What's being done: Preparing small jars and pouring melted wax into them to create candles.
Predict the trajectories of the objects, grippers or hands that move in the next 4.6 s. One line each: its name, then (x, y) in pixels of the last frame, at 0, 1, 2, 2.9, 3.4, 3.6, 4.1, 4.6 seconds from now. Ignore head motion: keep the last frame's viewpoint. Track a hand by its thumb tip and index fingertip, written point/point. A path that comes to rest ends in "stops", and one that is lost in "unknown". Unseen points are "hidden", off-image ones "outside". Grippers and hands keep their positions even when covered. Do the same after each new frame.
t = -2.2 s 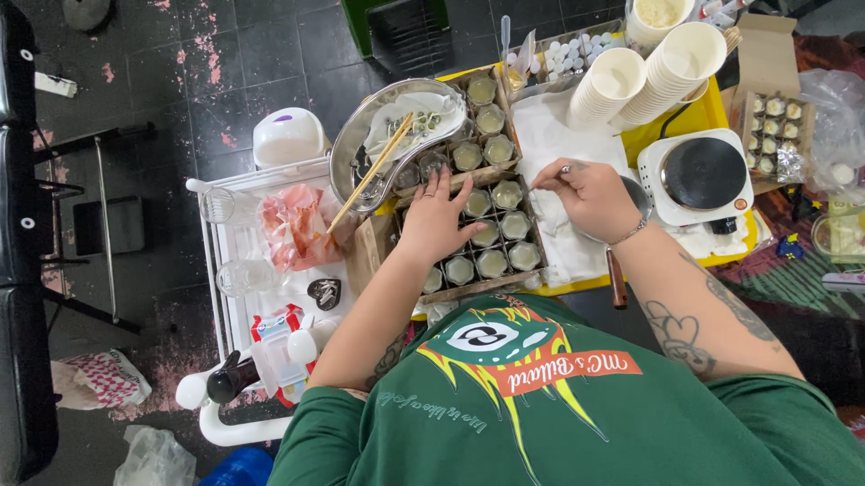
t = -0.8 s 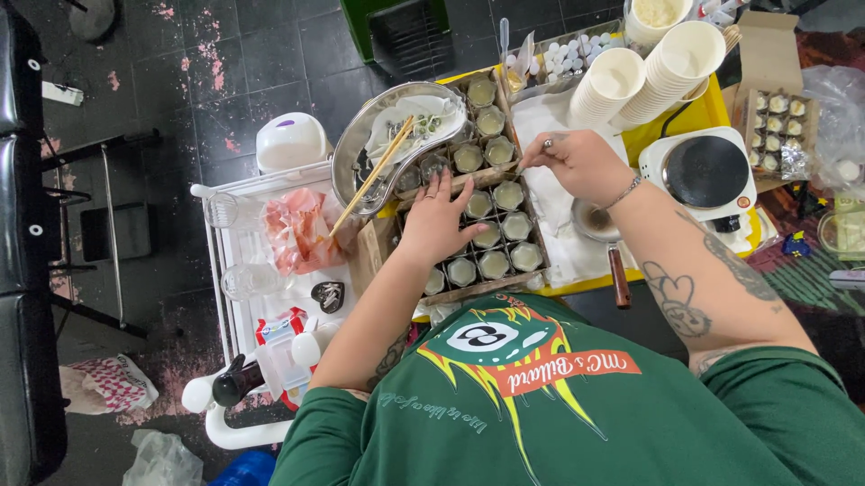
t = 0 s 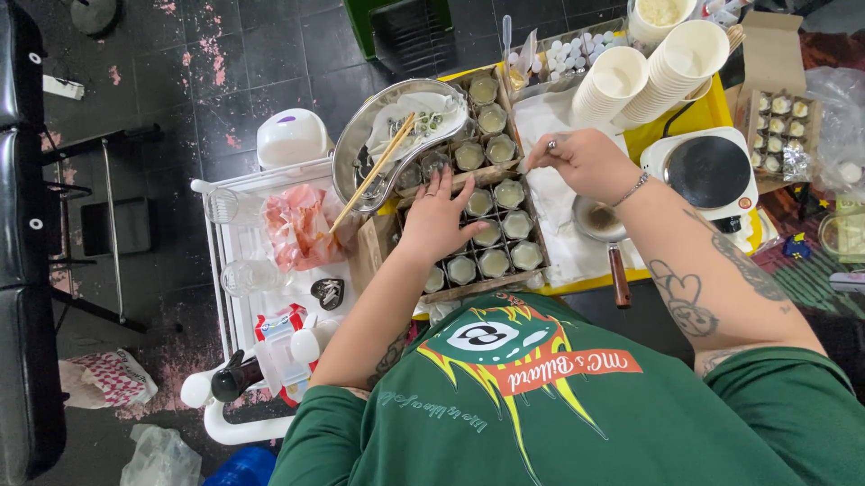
thin metal pick tool: (537, 159) (560, 180) (548, 217) (554, 199) (538, 214) (540, 211) (538, 216) (534, 225)
right hand: (546, 163)/(534, 165) (569, 185)/(555, 182) (557, 223)/(544, 223) (560, 203)/(550, 200) (543, 216)/(531, 214) (542, 215)/(535, 212) (541, 222)/(532, 219) (541, 229)/(529, 229)

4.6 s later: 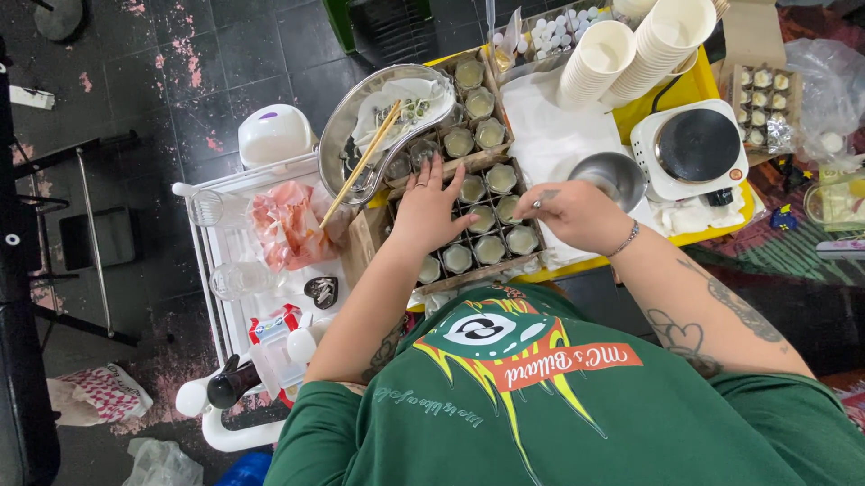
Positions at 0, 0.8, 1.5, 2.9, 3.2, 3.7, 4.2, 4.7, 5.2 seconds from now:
thin metal pick tool: (524, 211) (543, 205) (531, 198) (540, 174) (543, 174) (548, 186) (555, 204) (560, 256) (550, 247)
right hand: (532, 215)/(520, 215) (548, 210)/(538, 209) (538, 205)/(528, 203) (536, 182)/(534, 178) (538, 181)/(536, 177) (544, 191)/(542, 186) (554, 207)/(552, 203) (558, 257)/(554, 252) (553, 251)/(546, 247)

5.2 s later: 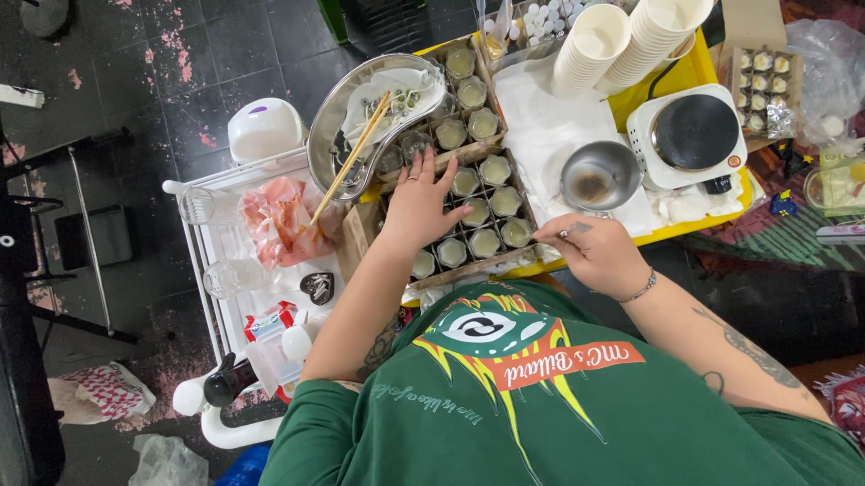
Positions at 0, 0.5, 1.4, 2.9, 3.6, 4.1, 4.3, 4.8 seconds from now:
right hand: (550, 241)/(541, 237) (546, 240)/(535, 236) (547, 227)/(528, 223) (543, 244)/(540, 239) (553, 238)/(542, 231) (559, 231)/(557, 231) (558, 233)/(554, 229) (558, 230)/(548, 224)

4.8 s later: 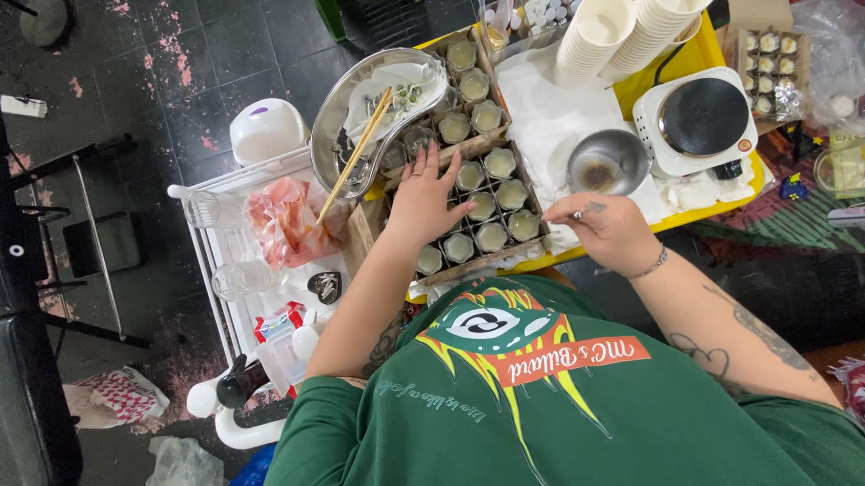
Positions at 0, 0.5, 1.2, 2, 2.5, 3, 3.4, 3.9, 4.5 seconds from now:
thin metal pick tool: (558, 217) (568, 200) (555, 211) (562, 208) (564, 213) (506, 240) (499, 242) (500, 239) (499, 229)
left hand: (474, 206)/(456, 152) (472, 205)/(456, 152) (471, 203)/(455, 152) (470, 203)/(453, 154) (460, 185)/(453, 156) stops
right hand: (561, 221)/(552, 215) (565, 202)/(560, 199) (561, 217)/(549, 213) (566, 212)/(559, 210) (562, 214)/(558, 211) (522, 244)/(501, 240) (518, 243)/(495, 241) (512, 243)/(498, 243) (512, 229)/(494, 230)

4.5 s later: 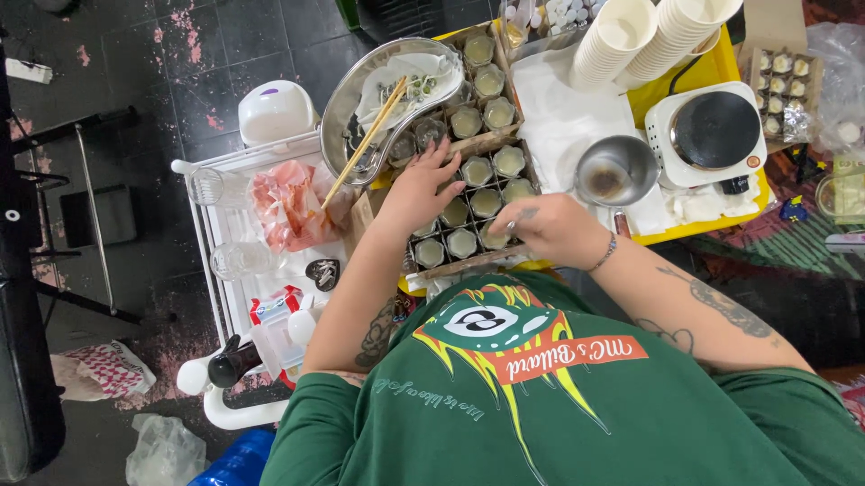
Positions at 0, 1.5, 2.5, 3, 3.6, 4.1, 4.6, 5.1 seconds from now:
thin metal pick tool: (501, 229) (523, 218) (482, 226) (486, 250) (525, 256) (537, 241) (525, 233) (537, 244)
right hand: (515, 231)/(496, 230) (525, 223)/(518, 218) (490, 230)/(479, 230) (503, 250)/(487, 255) (546, 257)/(522, 259) (551, 240)/(530, 239) (535, 239)/(518, 234) (542, 245)/(529, 242)

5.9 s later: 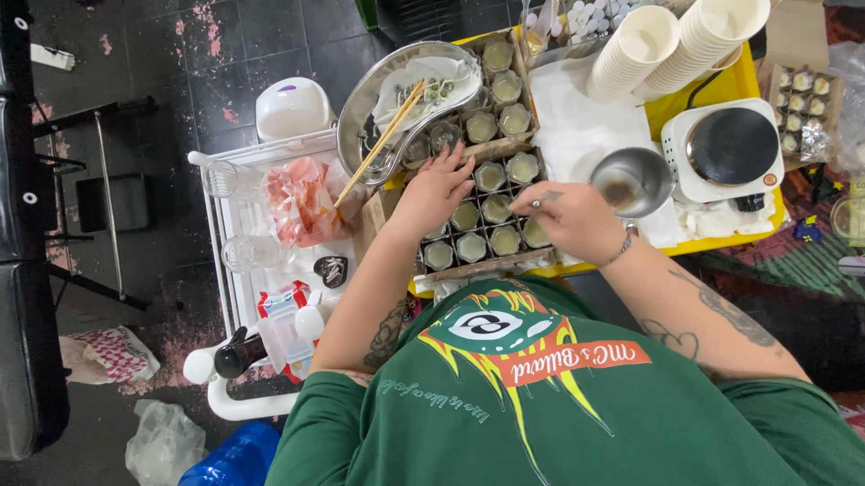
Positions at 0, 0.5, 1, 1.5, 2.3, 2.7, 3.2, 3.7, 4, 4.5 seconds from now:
thin metal pick tool: (522, 208) (498, 219) (495, 202) (501, 194) (503, 193) (498, 189) (506, 200) (503, 215) (518, 200) (492, 213)
right hand: (529, 211)/(517, 208) (509, 222)/(494, 219) (506, 204)/(490, 204) (505, 199)/(496, 197) (510, 202)/(499, 199) (504, 194)/(494, 190) (515, 209)/(503, 203) (513, 222)/(497, 217) (525, 208)/(512, 204) (501, 219)/(488, 217)

